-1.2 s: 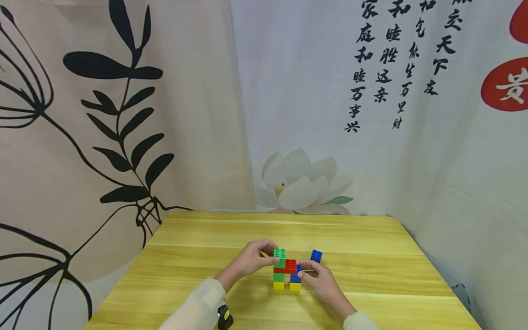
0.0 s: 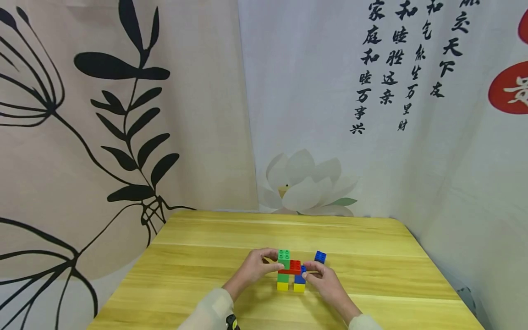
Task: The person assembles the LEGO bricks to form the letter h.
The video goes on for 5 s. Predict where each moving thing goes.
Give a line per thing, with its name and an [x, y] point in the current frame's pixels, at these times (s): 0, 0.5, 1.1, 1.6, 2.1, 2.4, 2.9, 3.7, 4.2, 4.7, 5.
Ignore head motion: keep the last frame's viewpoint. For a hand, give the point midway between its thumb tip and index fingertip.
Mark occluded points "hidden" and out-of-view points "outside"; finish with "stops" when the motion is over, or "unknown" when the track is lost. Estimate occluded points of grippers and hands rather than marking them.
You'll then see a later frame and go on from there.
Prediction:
blue square LEGO brick: [320, 258] [320, 258] [320, 258] [321, 259] [321, 260] [318, 258] [312, 247] [292, 245] [286, 248] stops
right hand: [297, 269] [306, 261] [326, 256] [320, 256] [319, 258] [315, 255] [309, 243] [288, 241] [282, 244] stops

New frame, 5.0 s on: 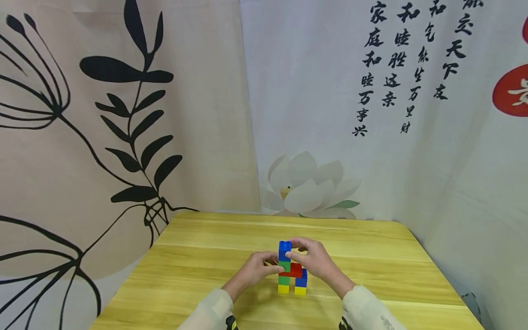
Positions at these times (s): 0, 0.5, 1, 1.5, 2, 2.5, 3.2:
blue square LEGO brick: [285, 251] [285, 252] [286, 252] [285, 251] [285, 251] [285, 245] [285, 238]
right hand: [281, 247] [281, 249] [282, 250] [297, 257] [299, 273] stops

